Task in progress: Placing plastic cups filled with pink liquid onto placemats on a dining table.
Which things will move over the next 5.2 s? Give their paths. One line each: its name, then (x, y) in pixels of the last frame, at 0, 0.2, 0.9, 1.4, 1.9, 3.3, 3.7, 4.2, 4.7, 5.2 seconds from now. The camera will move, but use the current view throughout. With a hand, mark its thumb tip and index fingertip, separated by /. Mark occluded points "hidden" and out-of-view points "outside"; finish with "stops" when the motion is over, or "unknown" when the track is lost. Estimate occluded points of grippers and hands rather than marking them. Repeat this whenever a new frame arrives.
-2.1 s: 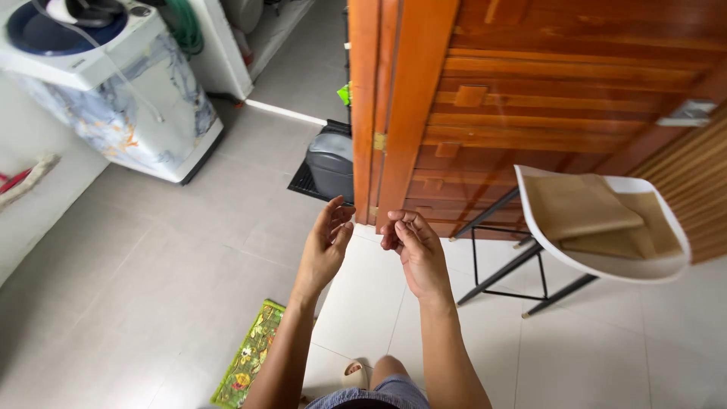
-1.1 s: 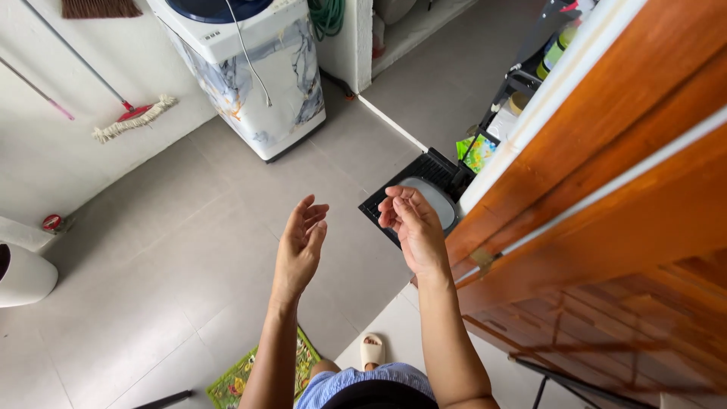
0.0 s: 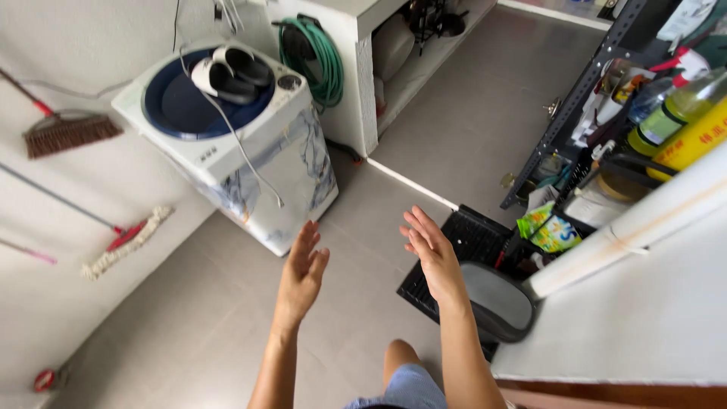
left hand: (325, 252)/(309, 222) (323, 207)/(310, 184) (352, 50)/(345, 39) outside outside outside outside outside outside outside
right hand: (415, 230)/(415, 208) (402, 180)/(405, 164) (404, 38)/(404, 33) outside outside outside outside outside outside outside

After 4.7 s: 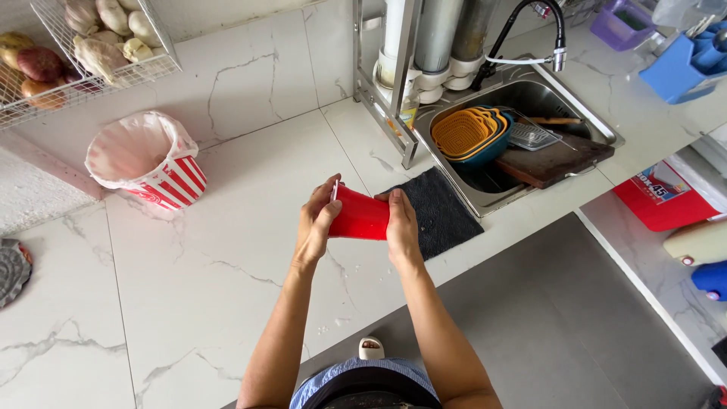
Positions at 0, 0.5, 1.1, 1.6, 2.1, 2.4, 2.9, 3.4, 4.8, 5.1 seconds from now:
red plastic cup: (360, 214) (367, 220) (391, 228) (390, 238) (379, 217) (322, 232) (179, 329) outside outside outside
left hand: (336, 204)/(338, 177) (343, 211)/(352, 178) (403, 205)/(378, 200) (371, 186)/(372, 192) (364, 238)/(356, 209) (337, 253)/(311, 229) (160, 356)/(147, 338) outside outside outside
right hand: (398, 190)/(379, 201) (390, 188)/(383, 202) (415, 203)/(397, 205) (424, 211)/(408, 210) (407, 209)/(389, 201) (352, 231)/(333, 231) (208, 313)/(189, 318) outside outside outside

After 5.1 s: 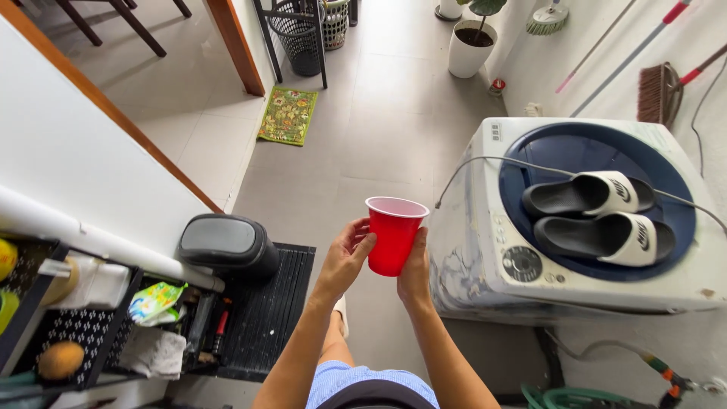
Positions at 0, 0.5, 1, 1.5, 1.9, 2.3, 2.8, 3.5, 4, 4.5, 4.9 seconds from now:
red plastic cup: (394, 235) (345, 109) (295, 37) outside outside outside outside outside outside outside outside
left hand: (372, 234)/(372, 218) (326, 105)/(331, 102) (281, 29)/(282, 30) outside outside outside outside outside outside outside outside
right hand: (428, 229)/(396, 218) (369, 105)/(349, 106) (314, 24)/(298, 36) outside outside outside outside outside outside outside outside

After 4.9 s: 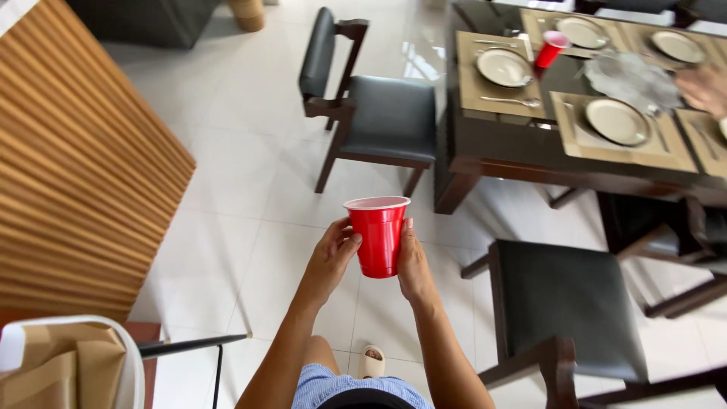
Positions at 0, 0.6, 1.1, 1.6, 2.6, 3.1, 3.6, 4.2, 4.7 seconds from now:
red plastic cup: (377, 236) (255, 116) (193, 57) outside outside outside outside outside outside
left hand: (359, 233)/(360, 216) (232, 108)/(238, 103) (170, 45)/(180, 50) outside outside outside outside outside outside
right hand: (413, 221)/(380, 228) (282, 96)/(260, 111) (217, 42)/(202, 64) outside outside outside outside outside outside

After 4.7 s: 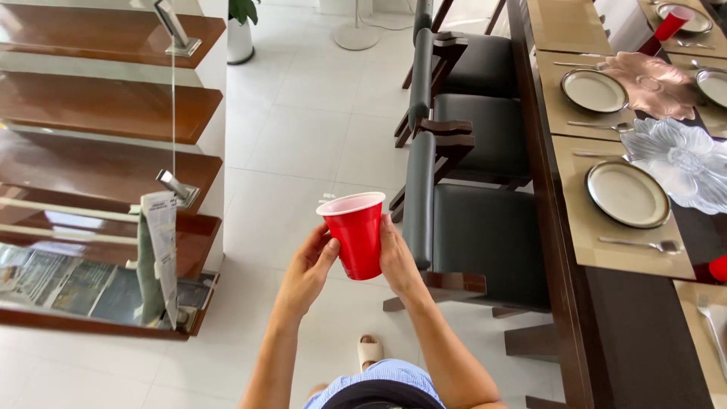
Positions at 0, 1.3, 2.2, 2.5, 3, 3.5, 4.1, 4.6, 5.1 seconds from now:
red plastic cup: (356, 235) (387, 14) outside outside (533, 0) (586, 22) (630, 52) (631, 68) (631, 64)
left hand: (334, 246)/(335, 225) outside/(382, 6) outside outside outside outside/(588, 16) (623, 25)/(625, 51) (629, 40)/(630, 65) (628, 18)/(629, 37)
right hand: (389, 219)/(360, 229) (409, 3)/(394, 14) outside outside outside/(544, 12) (589, 27)/(591, 36) (640, 61)/(636, 65) (645, 74)/(637, 83) (650, 53)/(652, 63)

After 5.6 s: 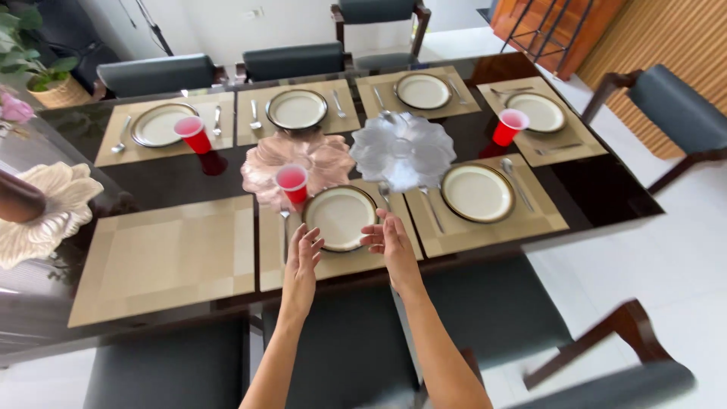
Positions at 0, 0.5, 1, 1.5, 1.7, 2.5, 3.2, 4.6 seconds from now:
left hand: (299, 241)/(305, 224) (347, 365)/(348, 330) outside outside outside outside outside outside
right hand: (390, 219)/(375, 212) (444, 340)/(416, 324) outside outside outside outside outside outside

